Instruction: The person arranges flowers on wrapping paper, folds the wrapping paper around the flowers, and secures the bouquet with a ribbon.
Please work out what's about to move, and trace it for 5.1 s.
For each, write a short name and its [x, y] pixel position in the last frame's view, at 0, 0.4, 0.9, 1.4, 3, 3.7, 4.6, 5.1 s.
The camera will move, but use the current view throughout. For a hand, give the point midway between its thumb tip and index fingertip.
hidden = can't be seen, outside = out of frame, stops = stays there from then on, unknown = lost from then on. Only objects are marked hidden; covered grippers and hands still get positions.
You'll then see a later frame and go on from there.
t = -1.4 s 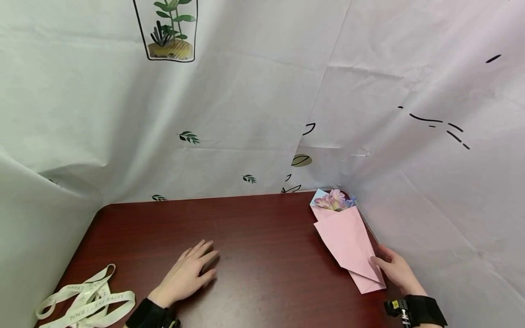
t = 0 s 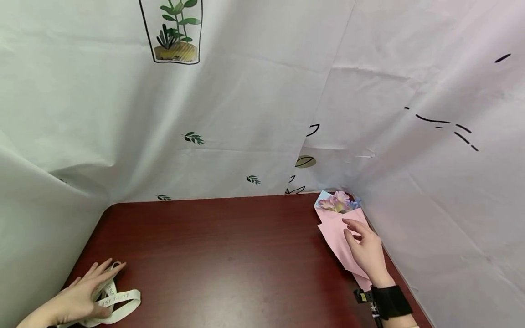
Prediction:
white printed ribbon: [108, 300] [115, 287] [148, 261] [229, 256] [247, 279] [248, 273] [234, 248] [229, 248]
left hand: [115, 287] [110, 293] [152, 261] [232, 259] [247, 266] [226, 261] [187, 252] [141, 256]
right hand: [348, 227] [339, 228] [312, 233] [242, 250] [271, 236] [276, 248] [279, 252] [317, 254]

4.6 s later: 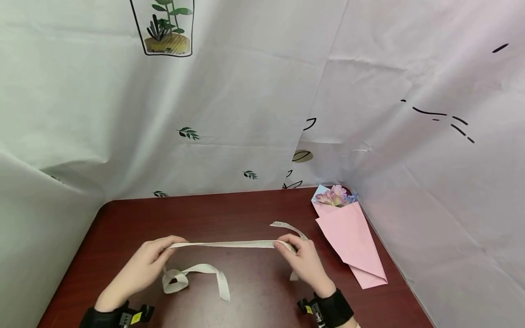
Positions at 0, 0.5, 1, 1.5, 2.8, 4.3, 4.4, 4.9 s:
white printed ribbon: [230, 244] [224, 246] [224, 254] [226, 262] [231, 239] stops
left hand: [183, 249] [136, 254] [120, 264] [134, 272] [157, 275] [150, 256] [151, 256] [156, 255]
right hand: [276, 247] [314, 248] [332, 260] [310, 254] [325, 266] [369, 256] [371, 254] [365, 258]

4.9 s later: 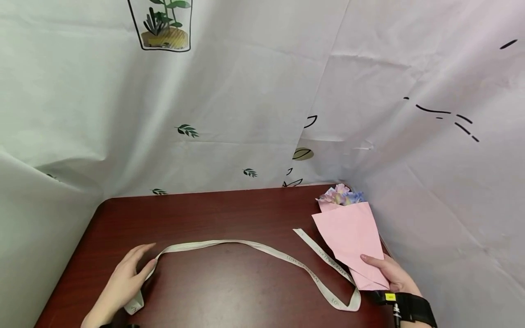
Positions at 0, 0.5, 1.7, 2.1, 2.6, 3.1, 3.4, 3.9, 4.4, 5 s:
flower bouquet wrapped in pink paper: [350, 236] [346, 227] [268, 224] [258, 228] [262, 228] [263, 227] [268, 226] [266, 227] [259, 231] [245, 235]
left hand: [155, 254] [184, 246] [268, 244] [259, 226] [244, 213] [240, 219] [243, 227] [243, 236] [240, 244] [229, 244]
right hand: [365, 257] [348, 248] [264, 245] [254, 249] [251, 251] [253, 250] [257, 247] [259, 246] [254, 251] [243, 253]

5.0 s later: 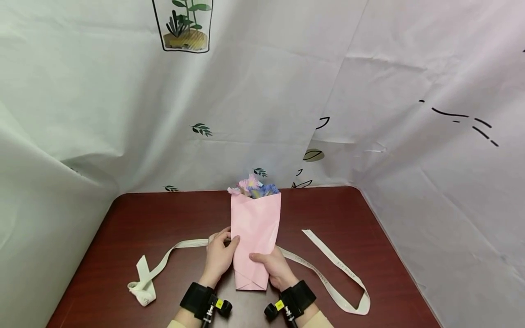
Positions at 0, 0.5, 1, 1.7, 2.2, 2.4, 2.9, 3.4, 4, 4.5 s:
white printed ribbon: [205, 242] [205, 242] [205, 242] [205, 242] [205, 242] [205, 242] [205, 242] [279, 257] stops
left hand: [239, 241] [234, 248] [230, 246] [231, 249] [230, 249] [215, 250] [195, 258] [193, 250] [199, 233] [224, 231]
right hand: [252, 251] [251, 252] [264, 254] [268, 255] [270, 256] [280, 252] [309, 263] [318, 262] [311, 258] [291, 233]

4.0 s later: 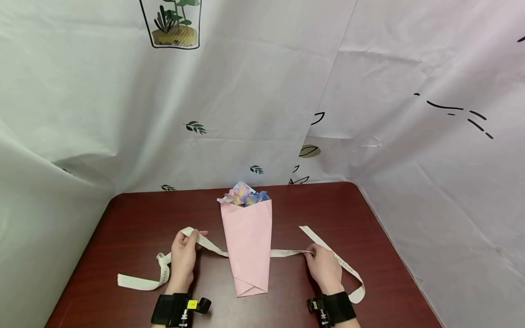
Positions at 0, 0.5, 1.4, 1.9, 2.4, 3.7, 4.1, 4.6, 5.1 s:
white printed ribbon: [276, 252] [275, 251] [253, 228] [254, 234] [255, 241] [252, 241] stops
left hand: [196, 232] [220, 230] [252, 236] [255, 239] [254, 242] [253, 242] [248, 240] [240, 242] [223, 231]
right hand: [308, 255] [288, 230] [250, 228] [259, 224] [255, 231] [253, 253] [264, 259] [286, 262] [302, 259]

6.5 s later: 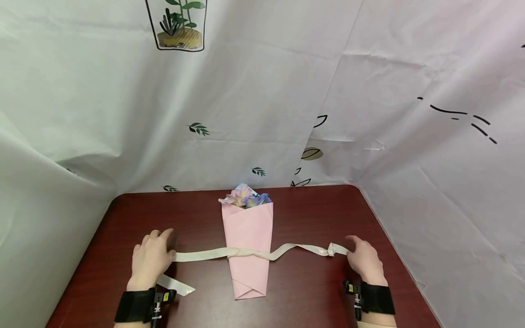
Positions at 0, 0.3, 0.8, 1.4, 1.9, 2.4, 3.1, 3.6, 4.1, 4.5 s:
left hand: [171, 244] [187, 244] [237, 253] [239, 254] [234, 255] [217, 258] [197, 258] [198, 258] [206, 258] [211, 266]
right hand: [353, 247] [337, 249] [288, 255] [269, 253] [274, 257] [290, 259] [300, 257] [295, 255] [299, 256] [285, 258]

